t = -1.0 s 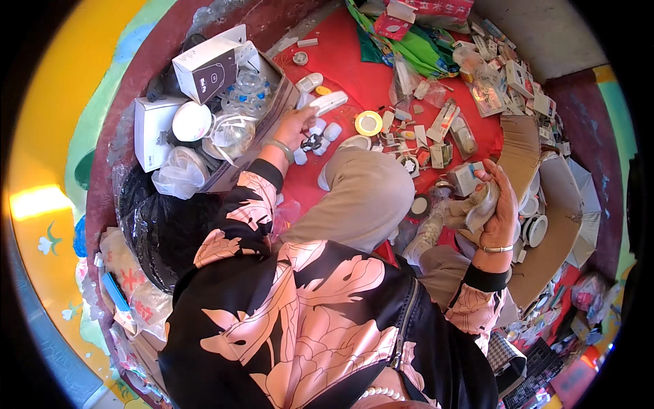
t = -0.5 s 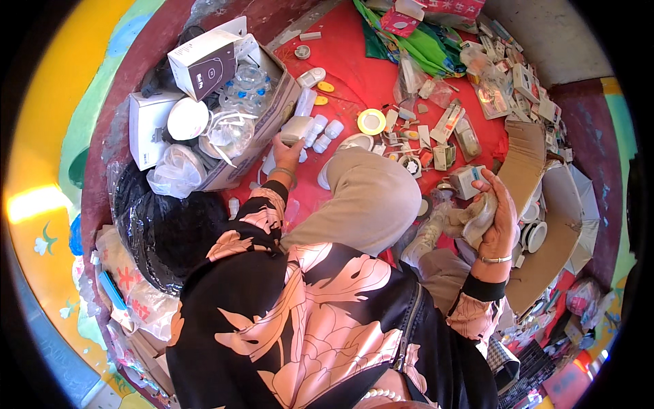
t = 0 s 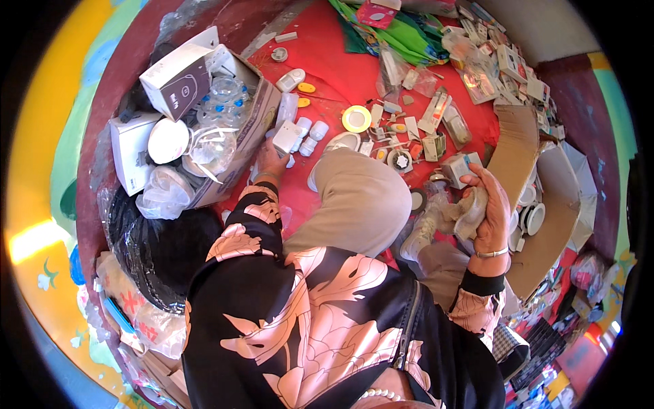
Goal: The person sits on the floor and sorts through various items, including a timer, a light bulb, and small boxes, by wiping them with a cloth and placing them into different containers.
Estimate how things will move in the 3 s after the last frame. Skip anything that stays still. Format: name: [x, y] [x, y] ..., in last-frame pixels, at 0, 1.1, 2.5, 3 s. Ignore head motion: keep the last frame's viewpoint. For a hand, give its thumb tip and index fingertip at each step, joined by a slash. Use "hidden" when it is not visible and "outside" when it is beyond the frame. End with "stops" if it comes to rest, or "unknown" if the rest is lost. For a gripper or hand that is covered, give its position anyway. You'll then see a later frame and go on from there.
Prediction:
beige wiping cloth: [469, 214] [506, 230] [505, 242] [536, 208]
round white downlight: [401, 161] [401, 161] [435, 143] [508, 146]
left hand: [288, 155]/[270, 137] [337, 124]/[337, 115] [428, 141]/[433, 131] [492, 114]/[506, 124]
right hand: [487, 171]/[474, 166] [540, 203]/[532, 191] [541, 219]/[534, 207] [549, 217]/[550, 205]

